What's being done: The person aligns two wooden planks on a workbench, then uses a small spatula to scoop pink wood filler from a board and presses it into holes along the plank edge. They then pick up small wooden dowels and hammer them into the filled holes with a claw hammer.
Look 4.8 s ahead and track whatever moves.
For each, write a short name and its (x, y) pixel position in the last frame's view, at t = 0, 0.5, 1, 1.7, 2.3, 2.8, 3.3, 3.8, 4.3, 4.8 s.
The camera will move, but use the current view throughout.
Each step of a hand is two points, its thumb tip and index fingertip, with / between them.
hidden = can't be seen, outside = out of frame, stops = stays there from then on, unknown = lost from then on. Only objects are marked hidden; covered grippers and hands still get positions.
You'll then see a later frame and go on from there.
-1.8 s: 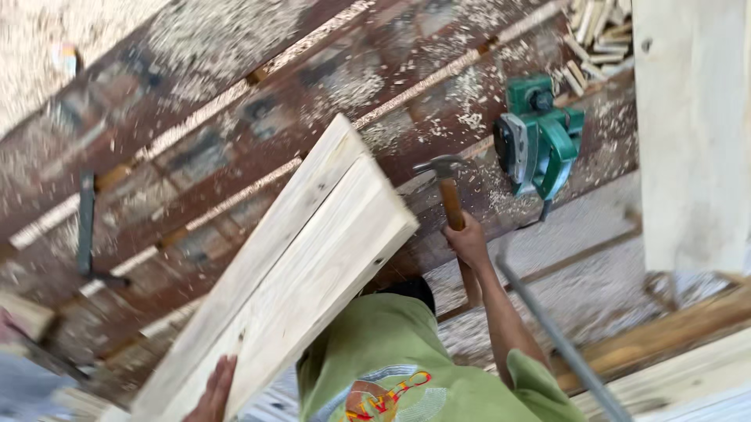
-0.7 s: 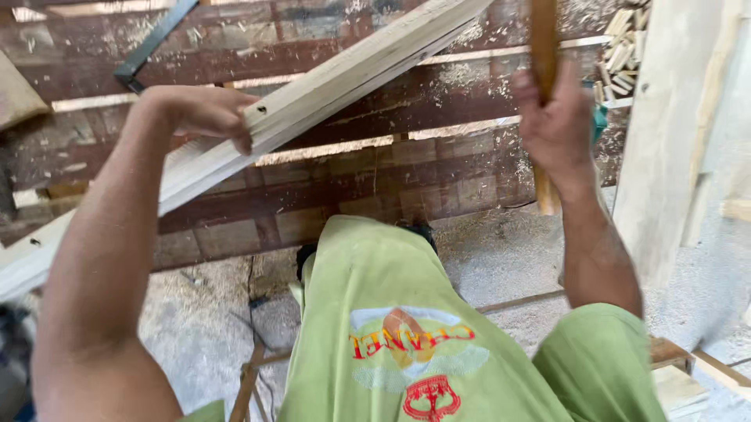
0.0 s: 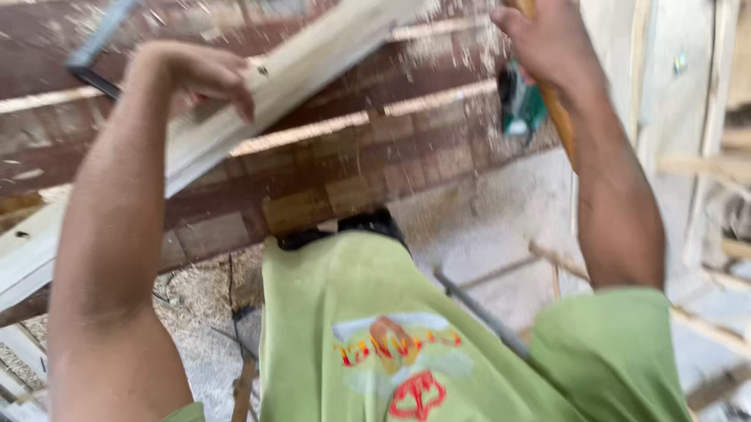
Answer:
claw hammer with wooden handle: (537, 53) (504, 41) (482, 91) (283, 147) (232, 187) (45, 320) (31, 332) (103, 268) (317, 208) (481, 154)
joined pair of pale wooden planks: (229, 123) (193, 142) (157, 161) (149, 176) (142, 175) (105, 202) (74, 225) (111, 205) (207, 140) (243, 201)
left hand: (252, 116)/(248, 104) (258, 114)/(260, 82) (95, 217)/(108, 174) (112, 217)/(118, 183) (119, 222)/(106, 198) outside outside outside outside (256, 271)/(270, 212)
right hand: (513, 27)/(518, 37) (471, 31)/(485, 49) (451, 47)/(435, 66) (284, 158)/(298, 151) (237, 216)/(262, 202) (40, 350)/(64, 316) (12, 336)/outside (122, 289)/(143, 278) (307, 222)/(323, 226) (450, 171)/(452, 182)

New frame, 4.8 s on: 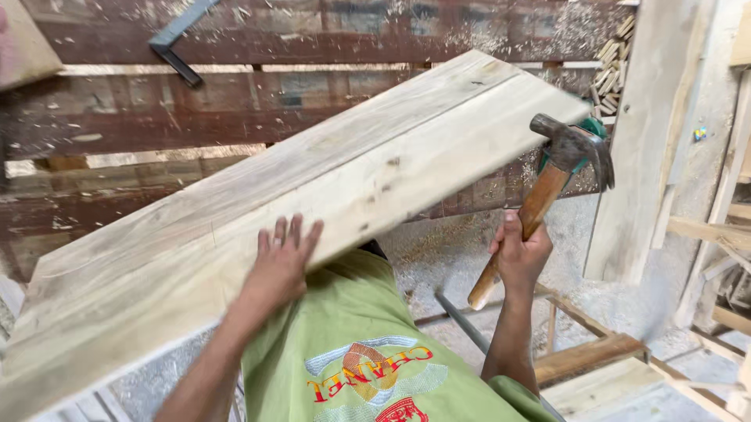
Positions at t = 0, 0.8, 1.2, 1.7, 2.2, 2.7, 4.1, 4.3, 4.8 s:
claw hammer with wooden handle: (537, 202) (376, 216) (375, 220) (433, 232) (697, 269) (648, 170) (401, 212) (405, 226) (383, 205)
joined pair of pale wooden planks: (293, 205) (305, 212) (296, 223) (296, 217) (355, 134) (340, 135) (280, 207) (284, 212) (245, 175)
left hand: (294, 275)/(317, 220) (314, 270)/(332, 247) (315, 274)/(330, 251) (294, 284)/(322, 254) (227, 222)/(268, 171) (217, 211)/(262, 158) (246, 177)/(224, 155) (251, 184)/(221, 163) (191, 170)/(159, 155)
right hand: (504, 212)/(502, 222) (391, 223)/(403, 221) (388, 228)/(400, 226) (440, 250)/(444, 258) (682, 261)/(654, 238) (588, 168)/(573, 177) (409, 219)/(424, 226) (410, 227)/(425, 237) (395, 211)/(410, 219)

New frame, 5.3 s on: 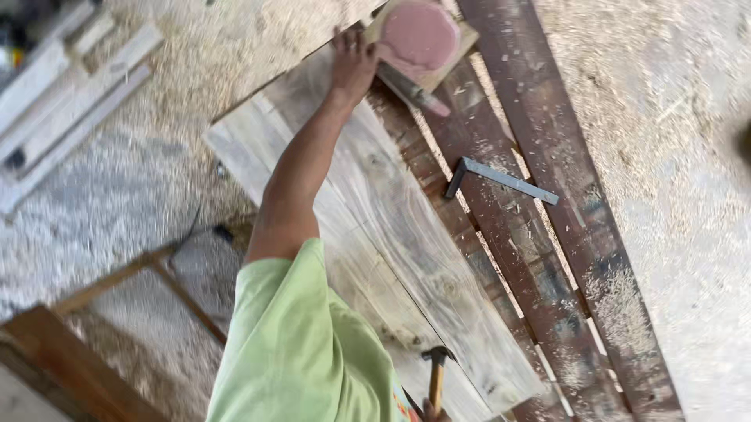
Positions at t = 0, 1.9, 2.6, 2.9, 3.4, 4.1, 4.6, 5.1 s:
claw hammer with wooden handle: (435, 389) hidden (537, 326) stops
joined pair of pale wooden planks: (375, 240) (375, 240) (375, 240) (375, 240) (375, 240) (381, 274) (375, 274) (358, 264)
left hand: (377, 45)/(385, 17) (316, 317)/(314, 312) (292, 357)/(292, 348) (291, 362)/(298, 357) (304, 345)/(303, 338) (407, 225)/(410, 205) (395, 225)/(391, 204) (403, 228)/(407, 209)
right hand: (423, 380)/(425, 391) (387, 336)/(393, 330) (326, 413)/(330, 407) outside/(327, 417) (363, 413)/(361, 412) (475, 329)/(492, 330) (463, 336)/(478, 336) (393, 388)/(386, 381)

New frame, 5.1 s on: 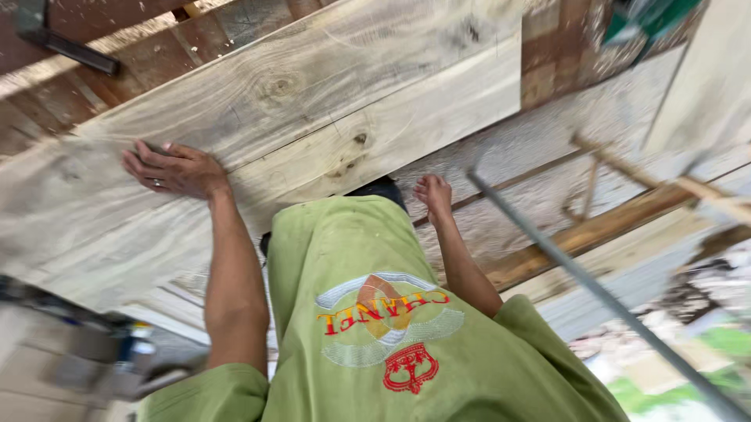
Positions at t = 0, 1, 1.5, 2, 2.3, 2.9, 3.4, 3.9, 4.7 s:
joined pair of pale wooden planks: (264, 152) (269, 170) (261, 174) (267, 170) (263, 168) (244, 175) (247, 170) (287, 152) (270, 131)
left hand: (154, 130)/(118, 120) (247, 120)/(214, 93) (249, 122)/(214, 94) (226, 114)/(183, 86) (231, 114)/(191, 83) (242, 113)/(206, 83) (272, 126)/(250, 98) (269, 233)/(285, 182) (197, 243)/(213, 172)
right hand: (415, 154)/(410, 155) (357, 173)/(346, 163) (353, 172)/(346, 166) (349, 177)/(340, 169) (351, 175)/(341, 170) (349, 175)/(341, 168) (369, 192)/(361, 187) (420, 211)/(429, 197) (404, 156)/(393, 148)

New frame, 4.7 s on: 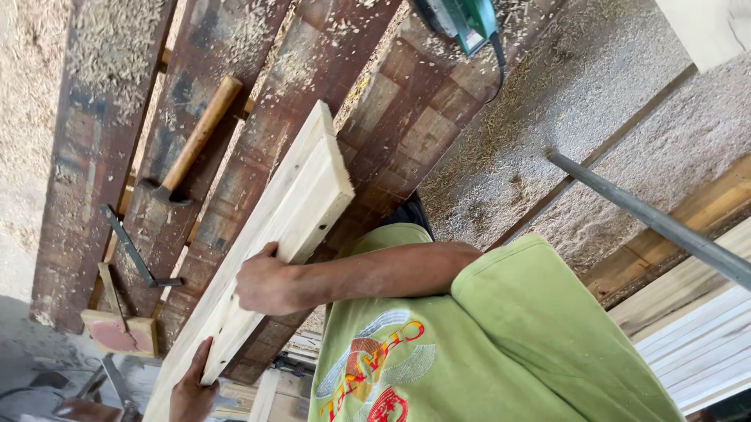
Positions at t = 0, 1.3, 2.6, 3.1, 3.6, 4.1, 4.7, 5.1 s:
joined pair of pale wooden planks: (252, 275) (273, 286) (268, 289) (268, 289) (268, 289) (270, 292) (283, 297) (273, 309)
left hand: (215, 380)/(207, 334) (313, 333)/(303, 322) (320, 330)/(319, 320) (274, 348)/(276, 336) (277, 347)/(280, 333) (278, 352)/(283, 337) (281, 361)/(285, 346) (253, 407)/(262, 385)
right hand: (272, 296)/(269, 290) (364, 275)/(350, 255) (361, 322)/(359, 315) (354, 285)/(357, 276) (361, 273)/(366, 262) (371, 277)/(374, 269) (367, 251)/(369, 240) (310, 216)/(336, 217)

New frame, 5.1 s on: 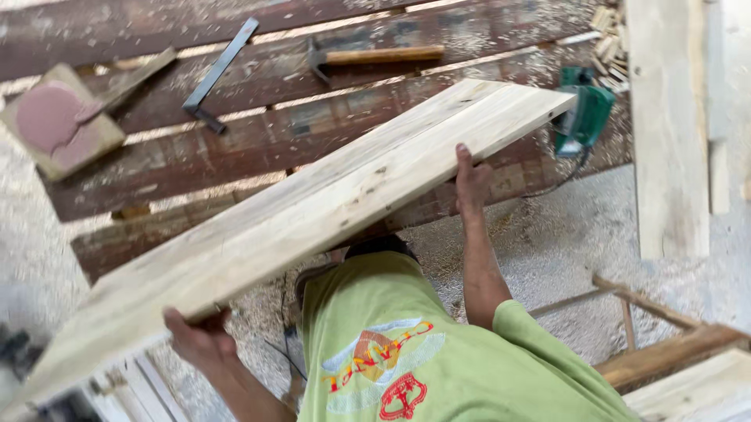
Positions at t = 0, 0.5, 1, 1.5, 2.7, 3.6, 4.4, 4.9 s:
joined pair of pale wooden planks: (299, 223) (281, 168) (284, 174) (255, 176) (264, 173) (269, 168) (275, 170) (251, 171)
left hand: (168, 316)/(187, 305) (89, 245)/(114, 252) (88, 245)/(112, 250) (100, 235)/(139, 243) (216, 186)/(206, 183) (216, 188)/(207, 180) (221, 194)/(202, 186) (181, 256)/(146, 254)
right hand: (457, 151)/(455, 173) (434, 81)/(425, 105) (435, 81)/(428, 106) (444, 56)/(438, 54) (395, 71)/(402, 70) (401, 76)/(404, 70) (401, 102)/(404, 79) (349, 63)/(348, 46)

